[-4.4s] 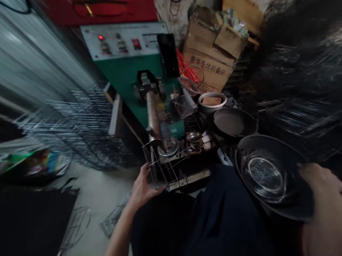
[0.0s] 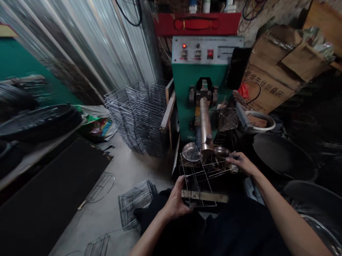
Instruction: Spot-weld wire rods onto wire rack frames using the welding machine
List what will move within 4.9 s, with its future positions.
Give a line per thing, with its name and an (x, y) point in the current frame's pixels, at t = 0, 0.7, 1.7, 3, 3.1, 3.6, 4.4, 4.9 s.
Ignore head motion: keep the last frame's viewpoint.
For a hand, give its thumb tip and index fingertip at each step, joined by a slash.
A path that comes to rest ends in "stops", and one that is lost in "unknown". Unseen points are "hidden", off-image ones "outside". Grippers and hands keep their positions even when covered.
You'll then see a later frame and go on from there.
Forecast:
wire rack frame with arched handle: (200, 181) (200, 177) (198, 170) outside outside outside outside (220, 255)
left hand: (192, 205)/(185, 175) (194, 201)/(187, 170) (194, 191)/(187, 165) unknown
right hand: (225, 158)/(233, 164) (226, 156)/(234, 161) (218, 156)/(225, 161) (236, 187)/(228, 182) (228, 190)/(221, 186) (223, 185)/(220, 182) (218, 169)/(217, 169) (218, 167)/(218, 168)

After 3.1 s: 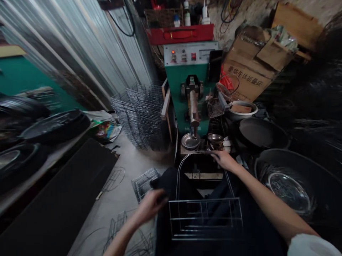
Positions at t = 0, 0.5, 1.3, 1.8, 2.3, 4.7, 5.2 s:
wire rack frame with arched handle: (206, 206) (210, 202) (209, 192) (208, 190) (209, 191) hidden (185, 157)
left hand: (170, 201)/(172, 197) (191, 154)/(192, 155) (187, 141)/(188, 145) stops
right hand: (213, 154)/(209, 154) (211, 154)/(210, 153) (206, 142)/(206, 143) stops

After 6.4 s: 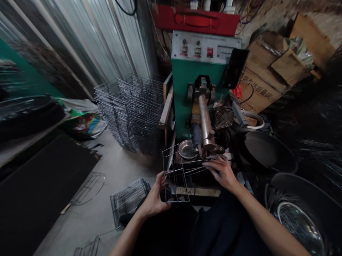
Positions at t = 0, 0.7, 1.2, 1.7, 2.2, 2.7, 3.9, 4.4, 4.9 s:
wire rack frame with arched handle: (182, 173) (179, 168) (178, 165) (186, 183) (175, 161) (176, 162) (167, 149) (169, 143) (168, 140)
thin curved wire rod: hidden hidden hidden hidden (246, 185) (204, 167) (207, 159) (204, 157) (205, 157)
left hand: (171, 200)/(168, 173) (170, 192)/(166, 166) (172, 188)/(166, 161) (173, 212)/(168, 178) (177, 200)/(158, 163) (171, 202)/(155, 163) (162, 186)/(149, 154) (161, 168)/(152, 141) (161, 165)/(153, 139)
right hand: (207, 167)/(201, 164) (207, 160)/(206, 160) (257, 173)/(254, 172) unknown

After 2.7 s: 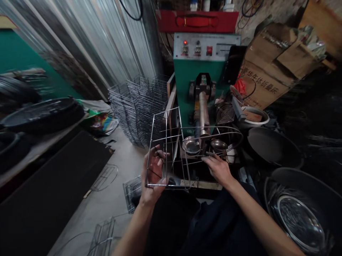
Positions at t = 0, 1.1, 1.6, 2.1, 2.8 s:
wire rack frame with arched handle: (174, 147) (169, 140) (170, 134) (169, 132) (169, 139)
thin curved wire rod: (203, 158) (206, 151) (204, 149) (204, 149) (206, 152)
left hand: (169, 176)/(158, 148) (162, 164)/(153, 141) (162, 151)/(155, 130) (162, 149)/(156, 129) (162, 160)/(154, 136)
right hand: (210, 163)/(200, 159) (213, 153)/(208, 151) (212, 150)/(208, 147) (214, 149)/(208, 147) (215, 158)/(209, 155)

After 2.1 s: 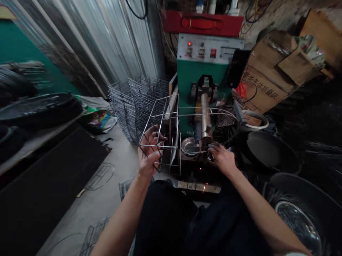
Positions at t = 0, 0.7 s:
wire rack frame with arched handle: (170, 132) (170, 139)
left hand: (163, 151)/(157, 129) (162, 162)/(155, 136)
right hand: (214, 151)/(208, 149) (214, 161)/(209, 157)

